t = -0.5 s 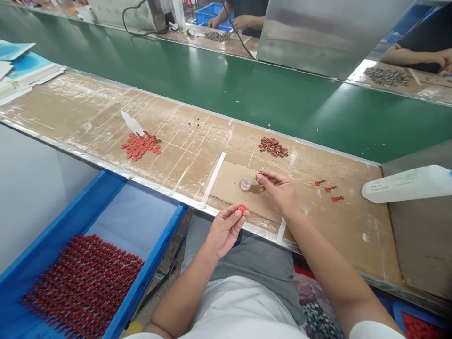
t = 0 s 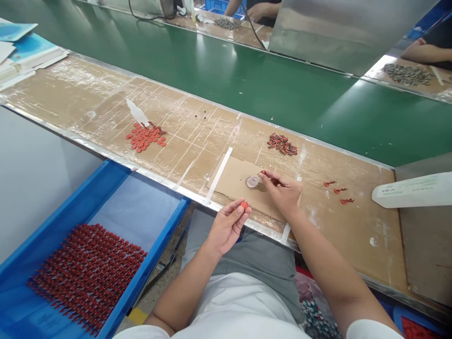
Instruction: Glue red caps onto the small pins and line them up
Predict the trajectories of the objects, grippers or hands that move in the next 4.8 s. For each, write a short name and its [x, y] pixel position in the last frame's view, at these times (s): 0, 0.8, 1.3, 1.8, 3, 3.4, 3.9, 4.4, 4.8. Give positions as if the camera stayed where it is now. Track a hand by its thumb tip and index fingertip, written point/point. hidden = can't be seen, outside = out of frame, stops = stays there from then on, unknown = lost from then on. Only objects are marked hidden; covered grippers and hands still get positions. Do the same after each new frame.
red round cap: [244, 204] [240, 204] [247, 198] [259, 203] [255, 205] [258, 206] [266, 208] stops
small red and black pin: [261, 173] [257, 178] [273, 176] [273, 201] [263, 203] [265, 204] [273, 208] stops
left hand: [243, 208]/[242, 200] [239, 208]/[240, 201] [246, 200]/[246, 194] [257, 204]/[258, 198] [254, 207]/[254, 201] [256, 209]/[255, 201] [264, 212]/[262, 203] [266, 212]/[263, 204] [266, 211]/[264, 206]
right hand: [263, 177]/[264, 170] [257, 179]/[256, 175] [275, 174]/[275, 172] [270, 208]/[276, 200] [262, 211]/[268, 203] [262, 212]/[268, 205] [269, 213]/[277, 207] stops

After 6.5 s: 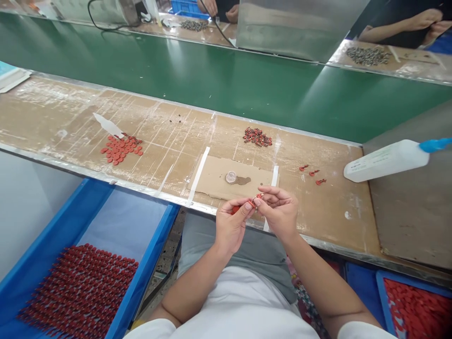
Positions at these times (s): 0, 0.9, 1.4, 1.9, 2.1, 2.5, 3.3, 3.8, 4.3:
red round cap: [251, 202] [327, 191] [324, 190] stops
small red and black pin: [259, 197] [335, 193] [329, 189] stops
red round cap: hidden [256, 208] [257, 207] [253, 212] [264, 220] [250, 215] [225, 207] [214, 205] [218, 204]
small red and black pin: hidden hidden hidden hidden hidden hidden [260, 146] [261, 144] [243, 166]
left hand: [251, 203]/[248, 200] [253, 197]/[268, 194] [251, 196]/[267, 191] [250, 202]/[263, 199] [258, 213]/[267, 211] [258, 218]/[261, 214] [222, 208]/[223, 201] [211, 207]/[213, 201] [216, 207]/[217, 200]
right hand: [255, 200]/[257, 190] [328, 191]/[334, 187] [299, 215]/[305, 207] [254, 228]/[259, 218] [264, 226]/[270, 218] [264, 232]/[261, 225] [260, 147]/[261, 142] [259, 145]/[259, 145] [244, 167]/[246, 162]

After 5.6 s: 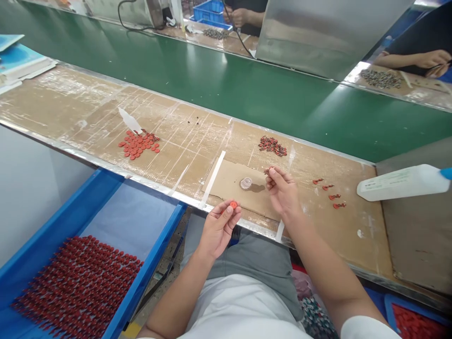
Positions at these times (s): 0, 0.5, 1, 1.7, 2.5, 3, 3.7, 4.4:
red round cap: [234, 204] [252, 204] [250, 205] [248, 207] [254, 209] [255, 208] [260, 209] [265, 211]
small red and black pin: [268, 170] [267, 197] [259, 203] [255, 205] [262, 208] [263, 206] [268, 205] [273, 208]
left hand: [232, 207]/[232, 201] [250, 205]/[252, 199] [247, 207]/[250, 201] [246, 208]/[247, 202] [255, 214]/[253, 205] [254, 211]/[252, 210] [260, 217]/[258, 211] [261, 214]/[261, 208]
right hand: [269, 172]/[270, 168] [267, 203]/[272, 196] [258, 213]/[264, 204] [254, 213]/[260, 206] [260, 216]/[267, 207] [261, 214]/[267, 205] [265, 211]/[271, 203] [268, 213]/[276, 203]

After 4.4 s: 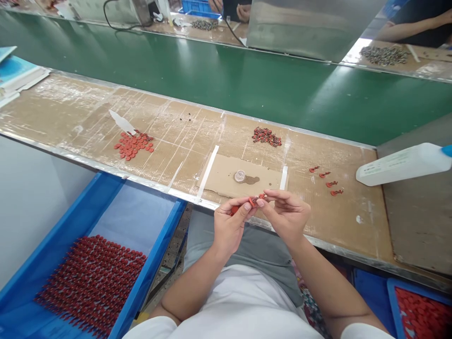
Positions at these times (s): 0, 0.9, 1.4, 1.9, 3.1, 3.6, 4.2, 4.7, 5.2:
red round cap: [252, 201] [259, 208] [262, 211] [285, 211] [339, 199] stops
small red and black pin: [261, 197] [265, 203] [269, 206] [292, 206] [345, 198] stops
red round cap: hidden hidden hidden hidden [262, 210] [263, 215] [263, 214] [247, 206] [229, 206]
left hand: [250, 204]/[249, 198] [259, 212]/[255, 206] [263, 216]/[258, 210] [259, 209]/[261, 204] [253, 195]/[273, 194] [255, 203]/[273, 202] [264, 221]/[263, 206] [245, 208]/[245, 200] [227, 208]/[227, 202]
right hand: [257, 203]/[264, 192] [262, 209]/[267, 193] [263, 212]/[266, 199] [290, 210]/[291, 201] [291, 223]/[294, 213] [273, 224]/[273, 217] [272, 225]/[271, 219] [262, 211]/[257, 203] [273, 143]/[273, 142]

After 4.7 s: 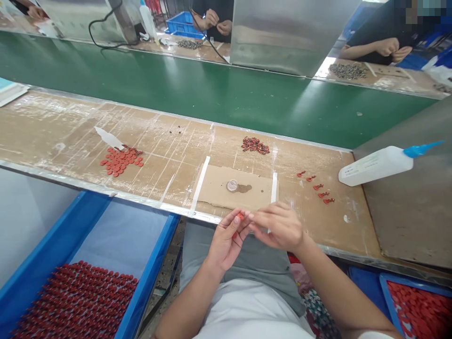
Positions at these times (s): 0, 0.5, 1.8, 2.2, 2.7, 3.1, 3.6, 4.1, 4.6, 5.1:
red round cap: [241, 216] [224, 217] [216, 216] [218, 217] [221, 214] [223, 213] [220, 211] [228, 204] stops
small red and black pin: hidden [261, 150] [252, 160] [246, 171] [234, 180] [234, 181] [237, 178] [250, 185] [240, 201] [235, 202]
left hand: [239, 218]/[239, 210] [222, 219]/[221, 213] [214, 219]/[213, 213] [216, 220]/[216, 213] [219, 217]/[219, 210] [220, 217]/[220, 210] [218, 215]/[218, 208] [226, 206]/[227, 201] stops
right hand: [256, 220]/[250, 212] [262, 151]/[261, 150] [246, 164]/[247, 162] [244, 173]/[245, 168] [235, 183]/[233, 179] [235, 183]/[232, 179] [236, 180]/[237, 175] [252, 186]/[252, 183] [239, 209]/[242, 200] [237, 210]/[239, 201]

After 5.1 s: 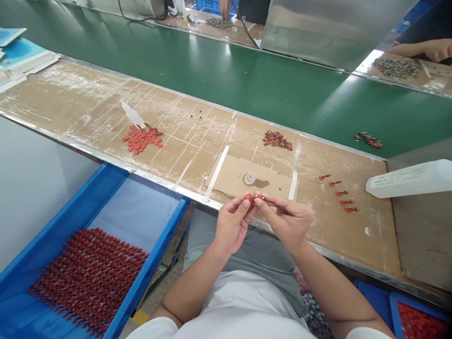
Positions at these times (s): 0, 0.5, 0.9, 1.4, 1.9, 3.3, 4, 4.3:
red round cap: [250, 198] [249, 198] [250, 199] [252, 202] [246, 210] [217, 194] [219, 174] [216, 177]
small red and black pin: [258, 196] [256, 197] [258, 197] [260, 198] [252, 202] [219, 185] [221, 166] [218, 169]
bunch of red and black pins: [369, 139] [369, 139] [369, 139] [369, 139] [369, 139] [324, 115] [294, 112] [285, 114]
left hand: [248, 201]/[248, 194] [249, 203]/[247, 196] [251, 204]/[248, 195] [253, 209]/[250, 195] [249, 216]/[242, 198] [219, 201]/[211, 175] [220, 180]/[211, 160] [217, 183]/[210, 163]
right hand: [258, 204]/[263, 195] [256, 205]/[262, 196] [257, 205]/[261, 197] [258, 207]/[264, 199] [251, 211]/[255, 201] [318, 118]/[337, 110] [287, 117]/[289, 113] [278, 119]/[276, 119]

